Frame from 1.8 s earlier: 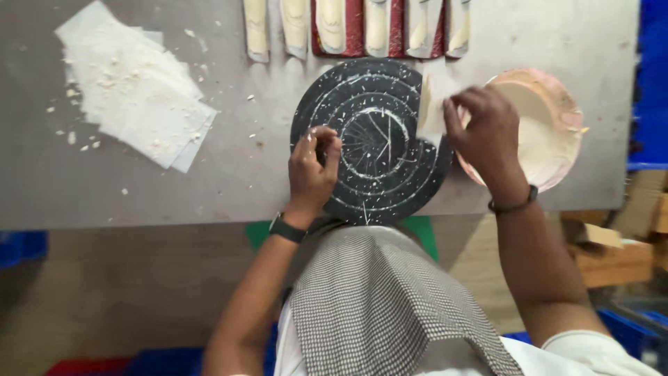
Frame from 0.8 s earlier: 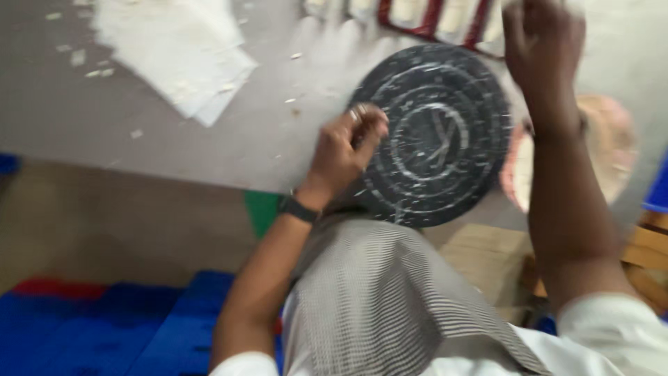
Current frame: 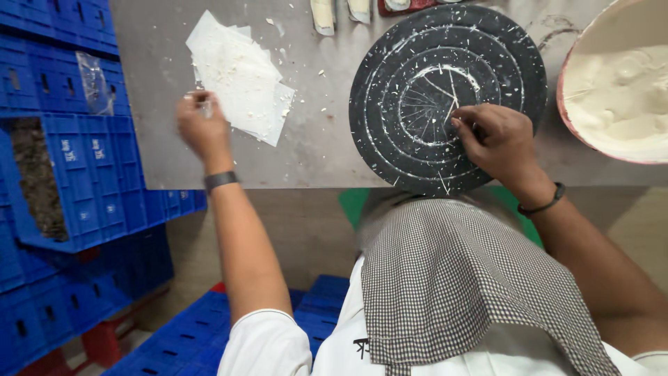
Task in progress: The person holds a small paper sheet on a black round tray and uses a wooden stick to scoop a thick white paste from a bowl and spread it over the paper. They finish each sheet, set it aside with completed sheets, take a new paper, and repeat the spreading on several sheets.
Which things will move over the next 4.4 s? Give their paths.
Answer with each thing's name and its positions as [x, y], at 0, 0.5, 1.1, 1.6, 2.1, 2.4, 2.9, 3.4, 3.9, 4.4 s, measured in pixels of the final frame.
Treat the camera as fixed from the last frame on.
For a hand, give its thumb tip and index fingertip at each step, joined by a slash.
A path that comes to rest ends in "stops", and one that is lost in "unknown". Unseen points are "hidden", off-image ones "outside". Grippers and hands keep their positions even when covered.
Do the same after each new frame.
translucent paper sheet: [246, 96] [357, 81] [439, 107] [419, 108] [425, 108] [433, 108] [429, 109] [445, 103] [456, 100] [452, 101]
wooden-handled brush stick: hidden hidden hidden hidden outside outside outside [515, 113] [524, 87] [647, 17]
left hand: [214, 93]/[211, 94] [340, 114]/[328, 99] [413, 103]/[397, 75] [392, 105]/[383, 84] [399, 105]/[392, 91] [408, 107]/[401, 98] [409, 111]/[401, 97] [440, 159]/[412, 77] [464, 156]/[419, 78] [456, 160]/[407, 83]
right hand: [455, 121]/[456, 116] [460, 112]/[463, 87] [499, 107]/[534, 79] outside outside [642, 94]/[647, 88] outside [456, 122]/[462, 115] [457, 92]/[460, 92] [540, 34]/[553, 48]

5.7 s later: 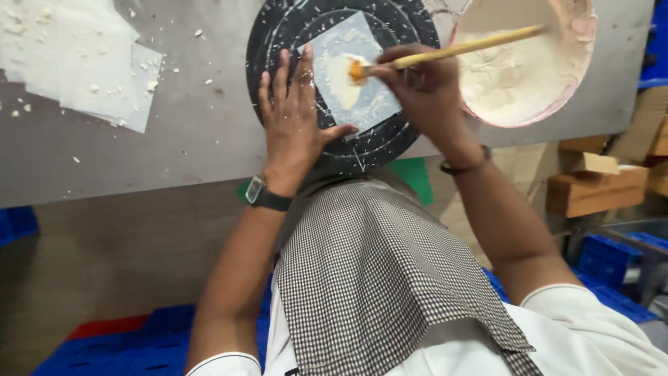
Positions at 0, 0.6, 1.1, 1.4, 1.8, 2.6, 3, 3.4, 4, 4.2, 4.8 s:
black round turntable tray: [344, 77] [344, 77] [344, 77] [344, 74] [351, 63] [345, 74] [342, 80] [342, 80] [342, 80] [343, 78] [336, 70]
translucent paper sheet: [351, 75] [353, 76] [347, 76] [345, 76] [343, 73] [342, 70] [353, 69] [354, 71] [346, 72] [341, 72] [330, 74]
wooden-handled brush stick: [449, 52] [410, 71] [400, 110] [454, 102] [514, 94] [504, 54] [400, 30] [414, 49] [441, 46] [513, 33] [567, 117]
left hand: [355, 133]/[304, 53] [360, 134]/[310, 48] [351, 134]/[305, 49] [349, 138]/[299, 54] [326, 129]/[279, 58] [344, 128]/[299, 40] [360, 128]/[309, 45] [361, 128]/[310, 44] [356, 130]/[302, 44] [351, 132]/[298, 44] [339, 133]/[287, 48]
right hand: [387, 72]/[388, 62] [368, 62]/[373, 59] [376, 85]/[379, 80] [481, 36]/[493, 37] [500, 96]/[499, 92] [442, 58]/[442, 51] [356, 45]/[359, 40] [358, 61]/[362, 59] [386, 61]/[398, 51] [474, 36]/[488, 34] [529, 90]/[532, 83]

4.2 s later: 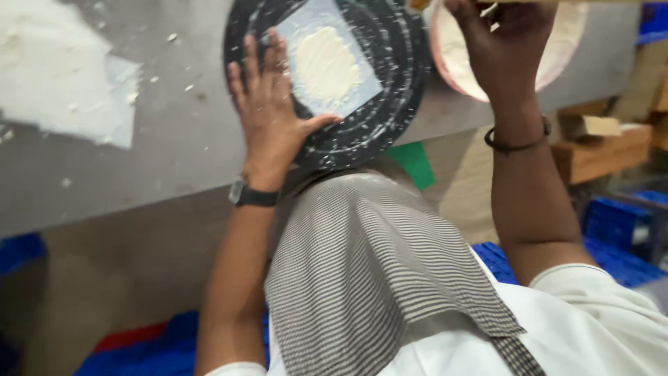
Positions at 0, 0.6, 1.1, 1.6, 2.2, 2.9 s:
translucent paper sheet: [325, 63] [314, 65] [321, 61] [333, 64] [331, 59] [338, 66]
wooden-handled brush stick: [501, 1] [564, 84] [512, 29] [403, 61] [381, 44] [457, 46]
left hand: [342, 123]/[277, 37] [330, 126]/[266, 43] [332, 128]/[273, 37] [349, 122]/[288, 34] [351, 121]/[285, 33] [339, 116]/[303, 19]
right hand: [460, 9]/[475, 5] [523, 60]/[525, 53] [444, 45]/[441, 42] [352, 64]/[354, 59] [342, 45]/[349, 38] [385, 56]/[391, 48]

